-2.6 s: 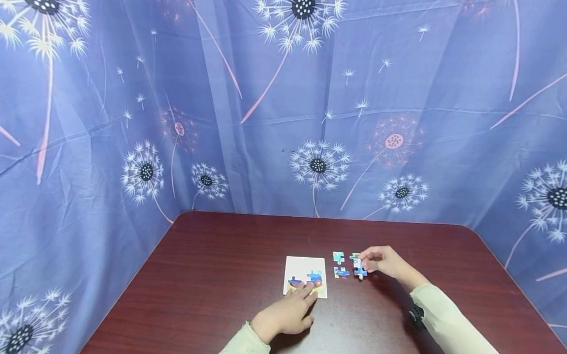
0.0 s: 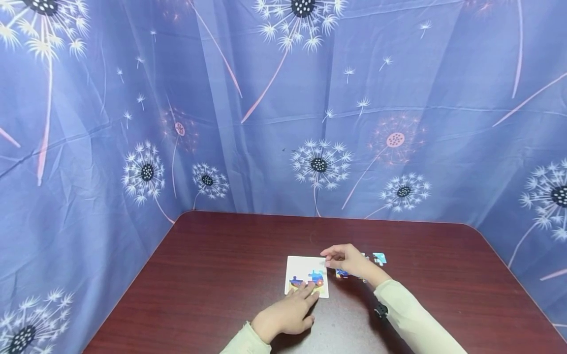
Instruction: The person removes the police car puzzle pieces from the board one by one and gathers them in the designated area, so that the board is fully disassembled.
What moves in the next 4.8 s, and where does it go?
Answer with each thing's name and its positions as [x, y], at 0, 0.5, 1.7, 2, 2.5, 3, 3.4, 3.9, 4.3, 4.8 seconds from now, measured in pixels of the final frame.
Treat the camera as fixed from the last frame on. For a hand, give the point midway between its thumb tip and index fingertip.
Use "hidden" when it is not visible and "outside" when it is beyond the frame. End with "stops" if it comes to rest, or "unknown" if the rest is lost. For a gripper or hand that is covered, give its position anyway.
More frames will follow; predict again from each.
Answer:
light blue edge puzzle piece: [316, 276] [316, 276] [316, 275] [316, 275] [319, 269] [340, 263] [363, 263] [382, 271] stops
right hand: [326, 260] [319, 269] [319, 274] [319, 272] [324, 264] [345, 260] [368, 259] [387, 266] stops

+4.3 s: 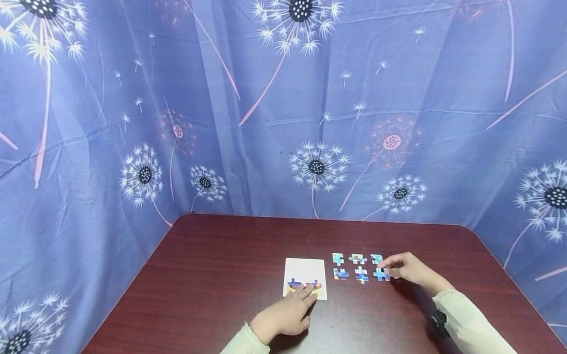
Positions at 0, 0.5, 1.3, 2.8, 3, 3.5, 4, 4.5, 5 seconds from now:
blue and yellow corner puzzle piece: [293, 286] [293, 286] [293, 286] [293, 286] [293, 286] [293, 286] [293, 286] [294, 284] [302, 273]
left hand: [316, 308] [316, 308] [319, 310] [326, 314] stops
right hand: [386, 271] [386, 271] [386, 272] [305, 275] [301, 279] [300, 283] [301, 281] [301, 278] [308, 267]

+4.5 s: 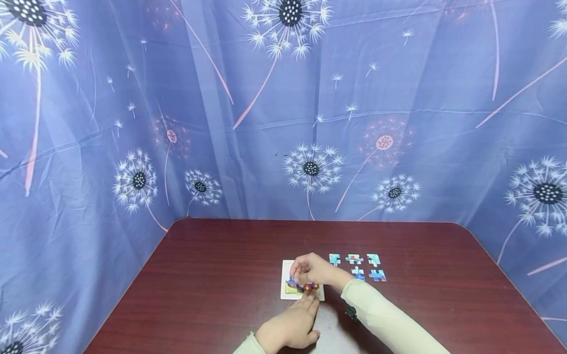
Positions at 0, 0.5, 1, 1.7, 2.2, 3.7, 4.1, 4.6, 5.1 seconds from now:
blue and yellow corner puzzle piece: [291, 286] [299, 275] [319, 271] [337, 280] [341, 290] stops
right hand: [298, 280] [305, 269] [322, 265] [342, 275] [345, 284] [345, 285] [332, 274] [310, 279] [303, 287]

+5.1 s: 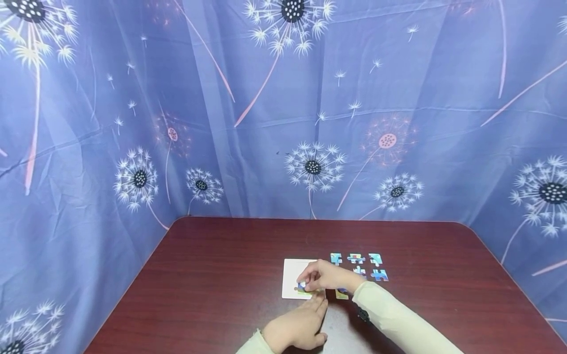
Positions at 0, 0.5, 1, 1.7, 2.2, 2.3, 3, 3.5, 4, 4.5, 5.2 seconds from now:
multicolored edge puzzle piece: [301, 289] [301, 288] [301, 288] [306, 280] [319, 272] [325, 270] [356, 280] [365, 291] stops
right hand: [304, 286] [305, 288] [305, 286] [309, 275] [323, 267] [327, 267] [358, 276] [368, 286] stops

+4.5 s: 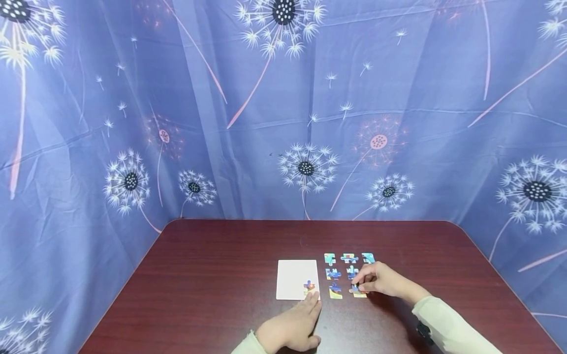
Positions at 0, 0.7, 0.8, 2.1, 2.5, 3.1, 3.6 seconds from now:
left hand: [324, 321] [323, 318] [321, 314] [288, 278] unknown
right hand: [359, 287] [357, 287] [357, 284] [313, 284] [312, 290] [313, 290] unknown

